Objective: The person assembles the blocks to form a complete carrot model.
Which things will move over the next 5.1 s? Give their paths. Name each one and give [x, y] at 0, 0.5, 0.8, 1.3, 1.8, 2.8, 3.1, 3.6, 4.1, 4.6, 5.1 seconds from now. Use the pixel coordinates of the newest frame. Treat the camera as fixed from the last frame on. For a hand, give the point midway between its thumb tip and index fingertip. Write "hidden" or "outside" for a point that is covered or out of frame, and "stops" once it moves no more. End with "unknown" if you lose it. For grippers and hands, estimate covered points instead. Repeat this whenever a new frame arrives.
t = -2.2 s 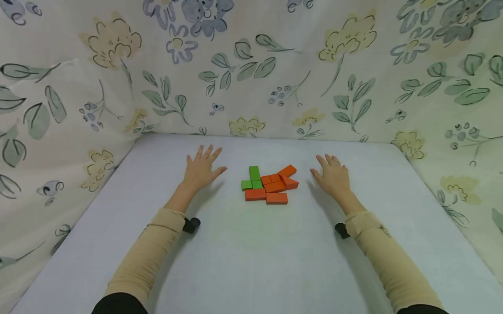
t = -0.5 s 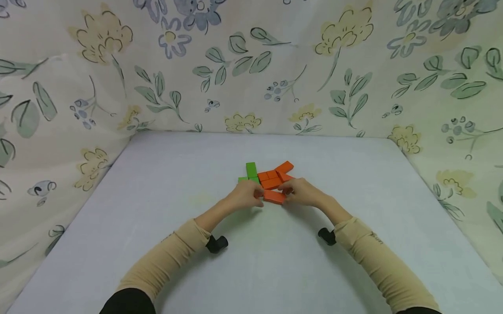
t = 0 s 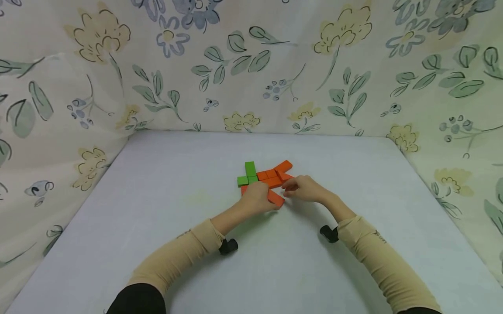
red-orange rectangular block: [274, 198] [276, 199] [264, 201] [242, 208] [241, 208] [248, 202] [254, 202] stops
red-orange rectangular block: [245, 189] [245, 189] [247, 189] [249, 188] [245, 188] [266, 198] stops
left hand: [273, 206] [275, 207] [266, 203] [242, 211] [241, 211] [250, 203] [255, 203] stops
right hand: [283, 194] [287, 189] [280, 191] [260, 193] [248, 192] [265, 199] [265, 203] [263, 200] [265, 191] [282, 170] [282, 165]

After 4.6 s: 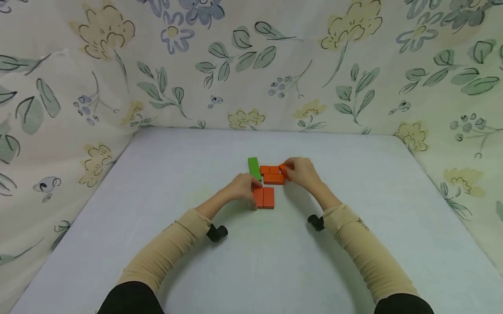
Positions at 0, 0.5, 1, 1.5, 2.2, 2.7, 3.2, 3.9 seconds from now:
orange rectangular block: [284, 167] [285, 165] [286, 164] [294, 158] [286, 196] [282, 199] [279, 197] [278, 196]
right hand: [286, 168] [287, 163] [287, 167] [294, 160] [286, 197] [282, 201] [279, 199] [278, 187]

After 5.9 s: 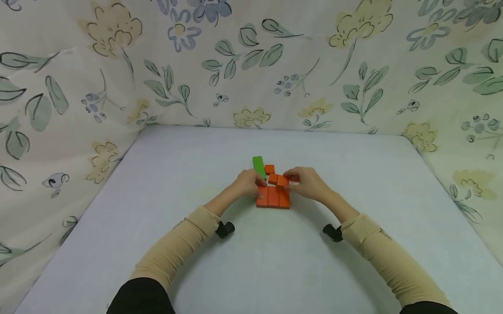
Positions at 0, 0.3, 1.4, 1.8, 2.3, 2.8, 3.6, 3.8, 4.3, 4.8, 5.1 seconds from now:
small orange square block: [283, 181] [277, 202] [268, 212] stops
small orange square block: [270, 169] [270, 169] [270, 169] [270, 169] [270, 169] [270, 169] [271, 167] [275, 168] [281, 184] [280, 202] [280, 211]
right hand: [284, 183] [278, 204] [271, 217] [270, 216] [277, 171] [273, 167] [271, 169] [276, 169] [283, 186] [282, 205] [283, 213]

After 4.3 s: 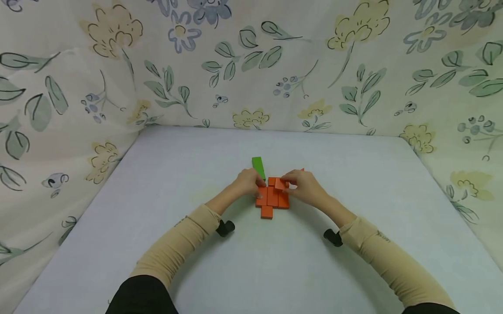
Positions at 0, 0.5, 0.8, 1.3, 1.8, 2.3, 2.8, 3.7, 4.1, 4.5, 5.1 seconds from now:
orange rectangular block: [274, 181] [274, 181] [274, 181] [274, 181] [274, 181] [274, 181] [274, 181] [281, 181] [287, 182] [282, 198] [272, 221]
small orange square block: [280, 184] [279, 202] [279, 211] [280, 216] [278, 213] stops
orange triangular block: [302, 169] [302, 169] [302, 169] [302, 169] [302, 169] [302, 169] [297, 174] [292, 172] [297, 173] stops
right hand: [282, 186] [281, 205] [282, 213] [282, 220] [281, 218] [280, 213] [291, 183] [288, 183] [294, 185] [292, 198] [281, 223]

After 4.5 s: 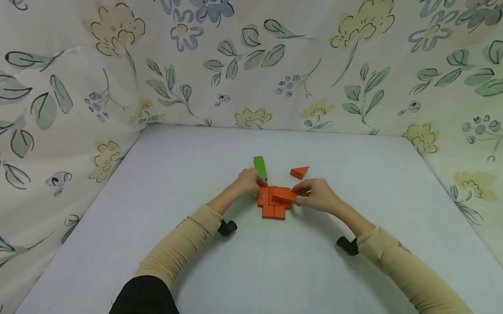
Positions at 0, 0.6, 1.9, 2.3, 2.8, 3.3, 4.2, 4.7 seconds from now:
orange rectangular block: [284, 197] [274, 220] stops
orange triangular block: [299, 173] [299, 173] [299, 173] [299, 173] [299, 173] [300, 173] [299, 183] [287, 203]
right hand: [294, 198] [283, 223] [284, 226] [284, 221] [309, 169] [307, 171] [307, 183] [296, 204]

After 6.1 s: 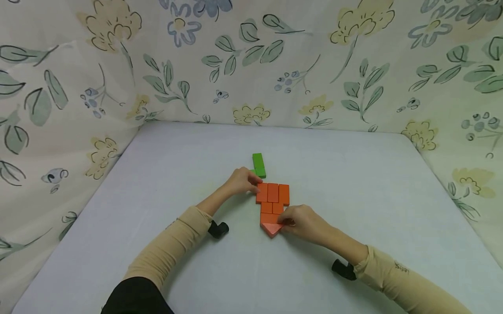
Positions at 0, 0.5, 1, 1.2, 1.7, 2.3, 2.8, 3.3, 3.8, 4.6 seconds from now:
green rectangular block: [258, 160] [258, 160] [258, 160] [258, 160] [259, 163] [280, 164] [276, 175] [273, 176] stops
right hand: [281, 228] [281, 227] [275, 180] [268, 163] [261, 159] [283, 164] [279, 176] [275, 178] [273, 178] [271, 172]

